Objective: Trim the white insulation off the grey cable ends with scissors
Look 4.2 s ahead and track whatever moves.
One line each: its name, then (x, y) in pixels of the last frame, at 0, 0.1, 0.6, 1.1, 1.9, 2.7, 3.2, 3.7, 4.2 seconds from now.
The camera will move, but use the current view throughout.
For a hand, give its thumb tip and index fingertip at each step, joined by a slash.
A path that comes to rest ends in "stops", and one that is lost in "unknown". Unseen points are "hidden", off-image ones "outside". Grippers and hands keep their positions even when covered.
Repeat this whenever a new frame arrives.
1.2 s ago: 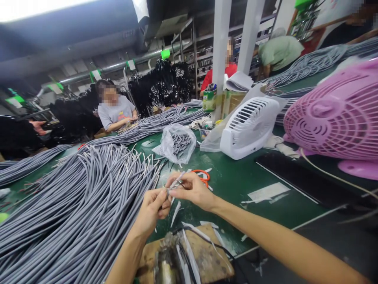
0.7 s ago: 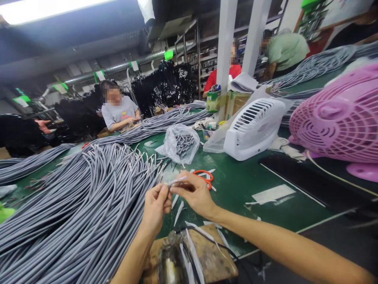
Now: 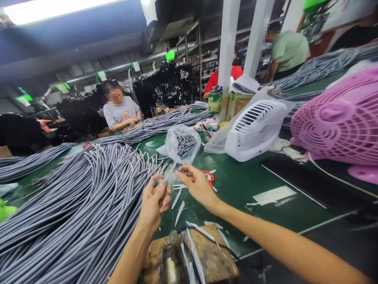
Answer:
grey cable with stripped end: (162, 182) (163, 181) (168, 180) (171, 187) (165, 181) (177, 201) (170, 180) (172, 181) (173, 184)
left hand: (169, 181)/(163, 178) (169, 181)/(165, 177) (173, 181)/(170, 185) (177, 187)/(172, 194) (168, 180)/(164, 187) (199, 213)/(194, 212) (175, 184)/(172, 186) (172, 186)/(172, 181) (175, 188)/(177, 184)
right hand: (177, 172)/(178, 176) (178, 173)/(178, 181) (175, 178)/(176, 188) (176, 199)/(176, 207) (174, 183)/(181, 191) (179, 170)/(181, 176) (191, 165)/(192, 152) (180, 179)/(180, 183) (177, 181)/(178, 190)

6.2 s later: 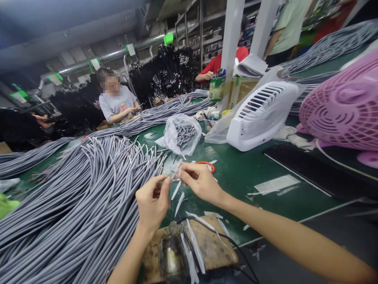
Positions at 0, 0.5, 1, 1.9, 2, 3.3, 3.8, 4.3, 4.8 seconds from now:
grey cable with stripped end: (171, 178) (174, 179) (145, 169) (168, 173) (168, 173) (150, 176) (158, 180) (163, 175) (158, 171)
left hand: (168, 180)/(170, 179) (170, 180)/(173, 178) (146, 167)/(150, 171) (173, 179)/(170, 170) (173, 178)/(171, 171) (146, 166)/(148, 175) (150, 169)/(150, 175) (137, 164)/(138, 165) (159, 175)/(162, 177)
right hand: (174, 171)/(180, 181) (184, 176)/(183, 186) (221, 179)/(212, 182) (173, 167)/(173, 171) (174, 164)/(174, 169) (171, 176)/(172, 172) (159, 172)/(164, 178) (169, 164)/(172, 170) (192, 133)/(190, 139)

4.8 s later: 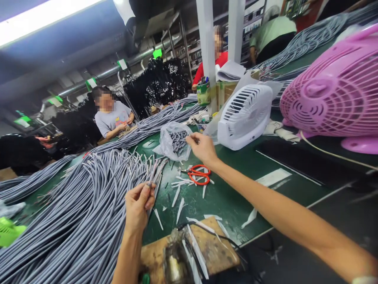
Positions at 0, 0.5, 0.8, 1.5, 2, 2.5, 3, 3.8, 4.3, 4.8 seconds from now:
grey cable with stripped end: (152, 181) (161, 183) (161, 181) (162, 184) (164, 186) (165, 186) (158, 184) (140, 183) (162, 183) (154, 184)
thin black wire tool: hidden hidden hidden hidden hidden (176, 162) (181, 169) (177, 168) hidden hidden
left hand: (153, 185)/(157, 187) (165, 188)/(164, 188) (163, 185)/(164, 187) (161, 189)/(162, 186) (168, 190)/(168, 189) (168, 190)/(169, 187) (158, 184)/(158, 182) (143, 181)/(149, 187) (162, 187)/(163, 182) (151, 184)/(157, 183)
right hand: (182, 142)/(181, 147) (158, 180)/(163, 182) (168, 169)/(167, 177) (166, 172)/(163, 177) (164, 184)/(160, 186) (170, 158)/(169, 163) (166, 168)/(173, 164) (174, 170)/(170, 173) (163, 170)/(166, 175) (163, 182)/(168, 197)

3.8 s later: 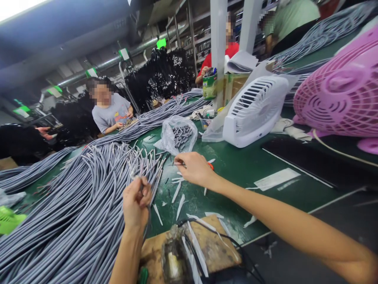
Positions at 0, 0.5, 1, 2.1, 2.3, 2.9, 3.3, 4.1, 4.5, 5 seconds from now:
grey cable with stripped end: (141, 178) (164, 179) (156, 179) (158, 178) (159, 178) (162, 179) (160, 176) (156, 178) stops
thin black wire tool: (180, 163) hidden hidden hidden hidden hidden hidden (163, 177) stops
left hand: (144, 176)/(150, 183) (163, 182)/(165, 177) (152, 179)/(158, 178) (157, 179)/(163, 172) (157, 180)/(164, 172) (161, 180)/(170, 174) (159, 178)/(167, 171) (155, 178)/(163, 170) stops
right hand: (176, 165)/(172, 168) (165, 165)/(169, 170) (165, 178)/(169, 194) (165, 182)/(180, 196) (166, 181)/(179, 196) (165, 180)/(172, 195) (162, 175)/(165, 188) (161, 179)/(161, 191) (160, 183)/(163, 197) (161, 182)/(155, 191)

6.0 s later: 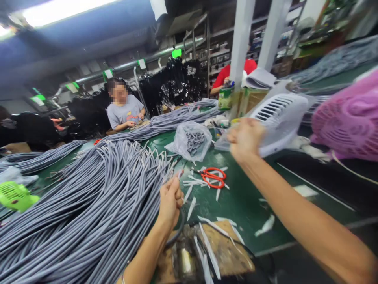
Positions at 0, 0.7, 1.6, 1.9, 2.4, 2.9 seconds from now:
grey cable with stripped end: (176, 178) (180, 188) (175, 177) (175, 178) (175, 188) (180, 178)
left hand: (180, 177)/(182, 173) (188, 190)/(185, 194) (175, 175)/(178, 175) (175, 174)/(179, 178) (188, 188)/(185, 193) (181, 179)/(179, 177)
right hand: (219, 131)/(202, 151) (191, 178)/(190, 185) (188, 177)/(196, 182) (187, 175)/(183, 168) (183, 172)/(191, 184) (185, 174)/(188, 185)

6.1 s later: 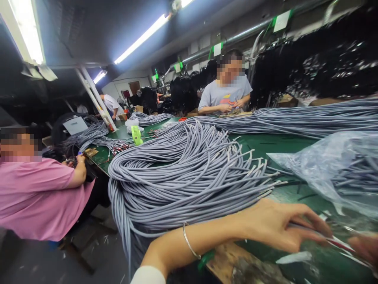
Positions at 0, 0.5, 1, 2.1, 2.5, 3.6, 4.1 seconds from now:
grey cable with stripped end: (307, 230) (345, 237) (297, 188) (312, 194) (338, 212) (313, 207) (296, 209)
left hand: (315, 240)/(334, 234) (360, 242)/(320, 228) (320, 195)/(296, 184) (333, 206)/(313, 184) (342, 210)/(319, 203) (349, 229)/(314, 201) (329, 219)/(324, 209)

